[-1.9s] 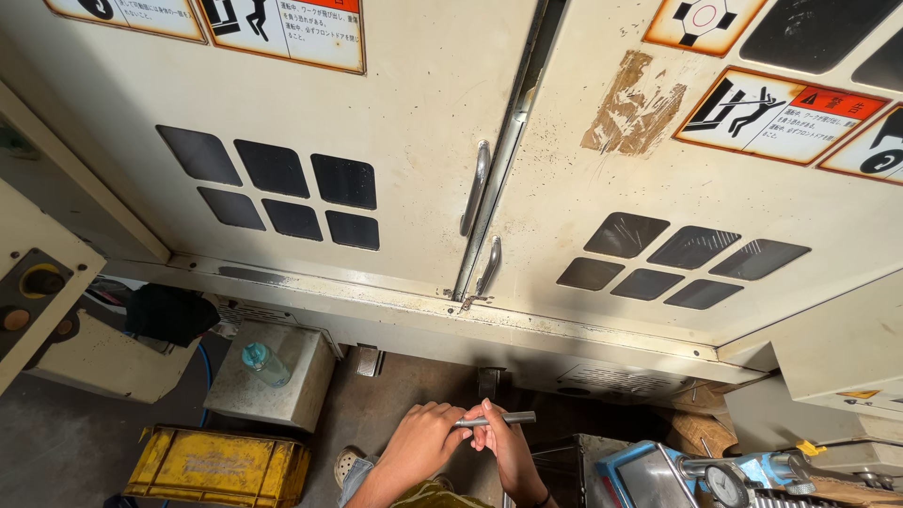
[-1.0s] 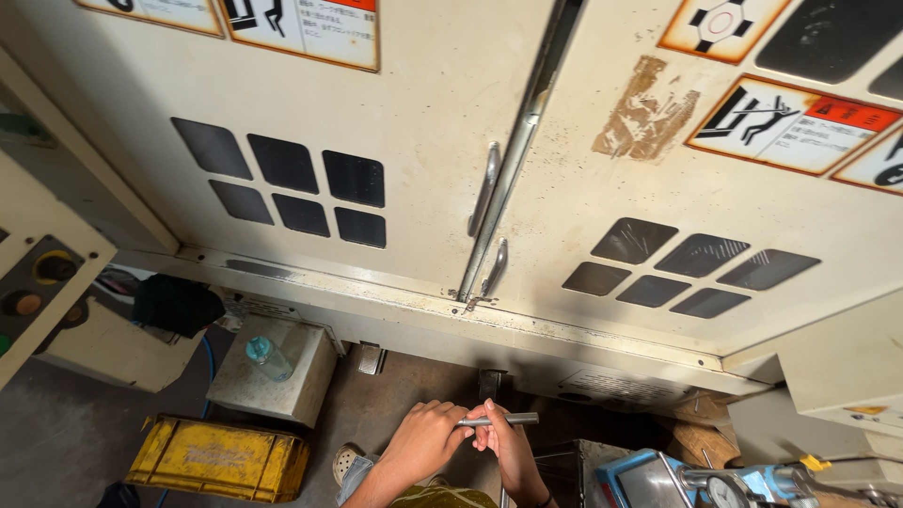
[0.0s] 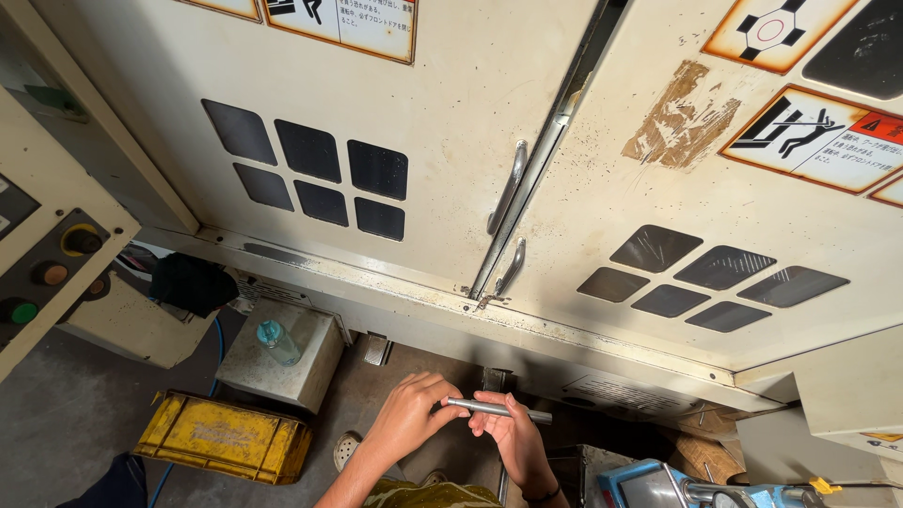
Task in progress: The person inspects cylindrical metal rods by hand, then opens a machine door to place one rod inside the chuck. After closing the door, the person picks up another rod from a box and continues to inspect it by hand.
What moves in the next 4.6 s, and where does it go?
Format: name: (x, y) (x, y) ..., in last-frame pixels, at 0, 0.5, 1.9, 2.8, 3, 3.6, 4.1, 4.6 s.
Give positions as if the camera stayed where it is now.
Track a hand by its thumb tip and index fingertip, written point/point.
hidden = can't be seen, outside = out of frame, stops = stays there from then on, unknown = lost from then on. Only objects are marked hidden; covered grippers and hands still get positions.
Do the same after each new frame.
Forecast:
cylindrical metal rod: (498, 409) (504, 408) (532, 363) (475, 399) (467, 396) (451, 414) (465, 457) (468, 458)
left hand: (461, 412)/(454, 403) (458, 407)/(459, 394) (484, 363)/(484, 341) (418, 415)/(418, 397) (404, 417)/(400, 399) (389, 411)/(377, 376) (405, 450)/(395, 412) (407, 452)/(397, 412)
right hand: (510, 395)/(475, 397) (518, 390)/(480, 395) (556, 352)/(511, 351) (500, 376)/(456, 398) (493, 368)/(445, 395) (444, 418)/(419, 385) (459, 460)/(439, 427) (464, 450)/(440, 426)

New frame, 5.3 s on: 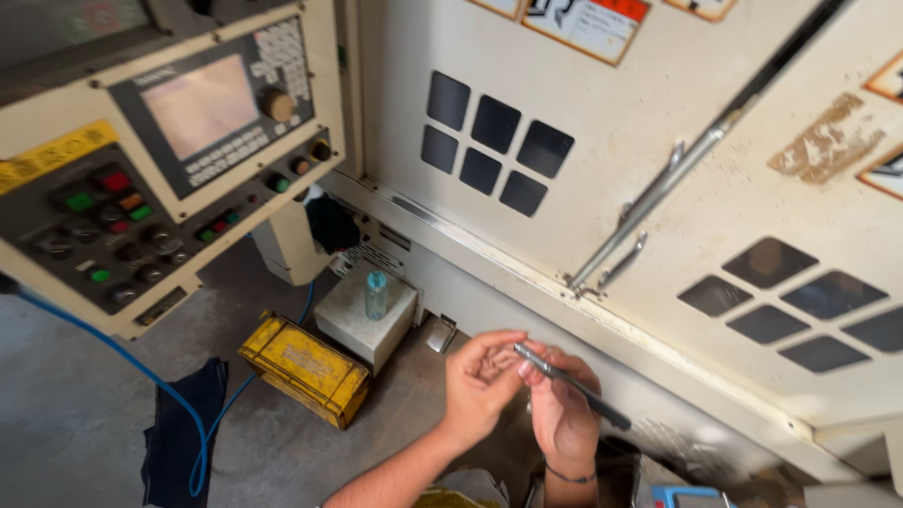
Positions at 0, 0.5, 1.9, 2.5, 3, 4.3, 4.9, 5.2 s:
cylindrical metal rod: (570, 385) (555, 391) (635, 394) (617, 384) (611, 377) (613, 376) (608, 374) (603, 374)
left hand: (525, 365)/(523, 335) (508, 370)/(498, 349) (588, 368)/(587, 339) (574, 362)/(578, 345) (561, 353)/(567, 338) (564, 359)/(570, 345) (568, 367)/(570, 356) (565, 368)/(563, 357)
right hand: (563, 388)/(550, 360) (547, 396)/(535, 368) (613, 392)/(621, 374) (616, 384)/(600, 371) (604, 374)/(589, 360) (610, 359)/(585, 363) (607, 356)/(576, 367) (599, 356)/(568, 367)

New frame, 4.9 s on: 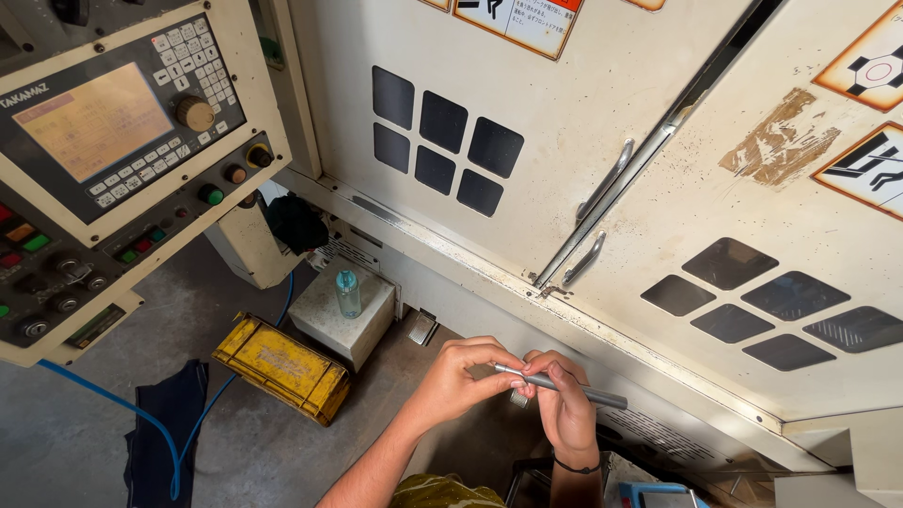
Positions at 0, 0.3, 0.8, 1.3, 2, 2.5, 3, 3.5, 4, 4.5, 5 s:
cylindrical metal rod: (560, 385) (555, 385) (540, 386) (533, 383) (522, 372) (525, 370) (527, 370) (539, 369) (537, 366) (535, 363) (528, 358)
left hand: (518, 380)/(521, 368) (515, 381)/(514, 369) (499, 379)/(491, 366) (489, 377)/(494, 366) (473, 368)/(473, 359) (473, 365)/(475, 355) (473, 362)/(477, 352) (487, 357)/(491, 348) (487, 355)/(490, 347) (486, 351)/(487, 347) (478, 351)/(476, 343)
right hand: (560, 366)/(530, 377) (553, 366)/(523, 377) (532, 368)/(505, 375) (523, 366)/(497, 374) (543, 352)/(498, 367) (543, 349)/(502, 365) (542, 349)/(503, 365) (548, 353)/(514, 360) (545, 347)/(513, 359) (542, 342)/(523, 366) (536, 335)/(524, 365)

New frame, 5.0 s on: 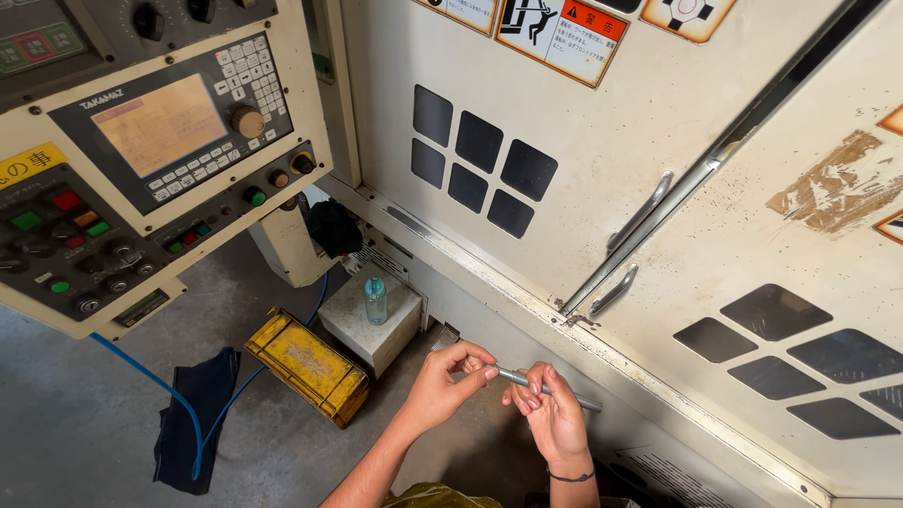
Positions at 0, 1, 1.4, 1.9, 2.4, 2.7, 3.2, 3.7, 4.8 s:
cylindrical metal rod: (545, 388) (522, 383) (529, 395) (540, 393) (553, 403) (576, 426) (590, 435) (583, 431) (546, 385)
left hand: (493, 374)/(492, 365) (469, 381)/(472, 376) (473, 387)/(486, 393) (488, 365)/(500, 378) (496, 350)/(498, 376) (515, 353)/(510, 389) (535, 375)/(528, 391) (514, 358)/(531, 379) (499, 368)/(504, 354)
right hand: (555, 365)/(540, 394) (537, 359)/(528, 392) (545, 371)/(536, 403) (561, 374)/(546, 404) (581, 388)/(563, 416) (599, 411)/(578, 435) (617, 420)/(593, 445) (610, 415)/(587, 443) (561, 374)/(543, 383)

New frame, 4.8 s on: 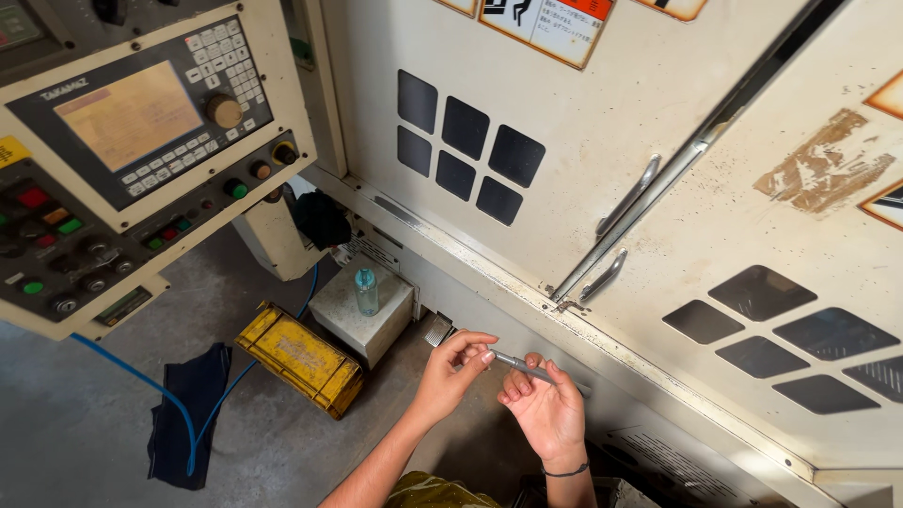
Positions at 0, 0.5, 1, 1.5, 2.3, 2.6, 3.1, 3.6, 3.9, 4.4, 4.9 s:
cylindrical metal rod: (538, 371) (525, 366) (521, 367) (519, 369) (522, 367) (529, 372) (531, 376) (539, 378) (546, 384) (537, 396) (529, 411)
left hand: (490, 356)/(496, 342) (482, 358)/(487, 344) (478, 360)/(480, 347) (479, 363)/(479, 351) (476, 358)/(484, 342) (481, 362)/(484, 346) (478, 361)/(476, 353) (486, 360)/(484, 349) (493, 366)/(492, 356) (479, 374)/(476, 370) (469, 399)/(467, 396)
right hand: (553, 360)/(535, 369) (551, 345)/(521, 364) (545, 346)/(515, 365) (539, 349)/(515, 367) (544, 349)/(516, 364) (549, 354)/(522, 368) (547, 360)/(520, 372) (551, 364)/(523, 372) (561, 370)/(532, 378) (547, 385)/(519, 392) (541, 401)/(516, 411)

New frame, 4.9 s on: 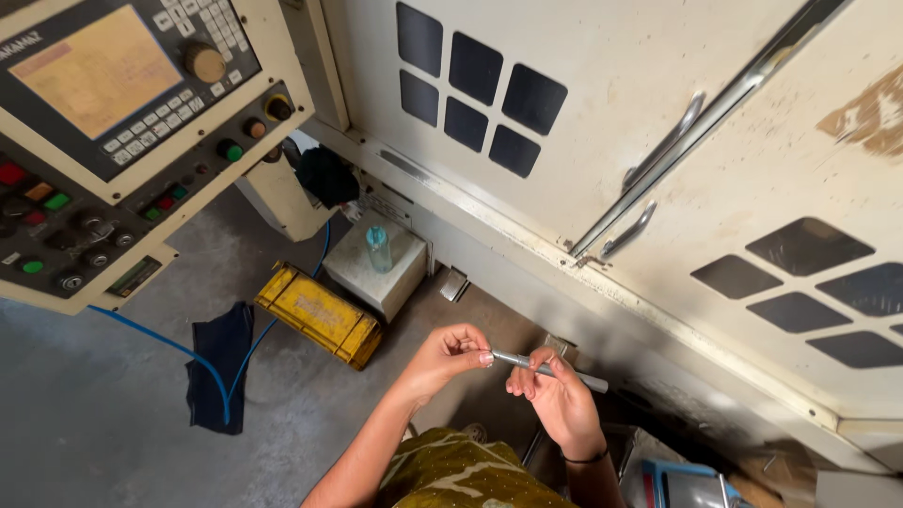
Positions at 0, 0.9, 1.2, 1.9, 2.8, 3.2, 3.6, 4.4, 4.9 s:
cylindrical metal rod: (547, 370) (610, 398) (631, 402) (620, 358) (612, 310) (587, 260) (564, 215) (533, 67) (511, 106)
cream sliding machine door with handle: (545, 47) (545, 47) (545, 47) (545, 47) (485, 21) outside outside outside outside
left hand: (486, 359)/(484, 356) (559, 361)/(575, 376) (578, 370)/(592, 384) (588, 226)/(593, 210) (597, 135)/(574, 167) (510, 62)/(504, 91) (446, 34)/(444, 58) (338, 34)/(345, 55) (335, 28)/(342, 53)
right hand: (559, 361)/(534, 371) (632, 385)/(584, 382) (648, 391)/(610, 388) (620, 343)/(610, 343) (604, 306)/(603, 296) (584, 266)/(578, 243) (579, 211)/(556, 203) (566, 48)/(559, 47) (554, 73)/(541, 66)

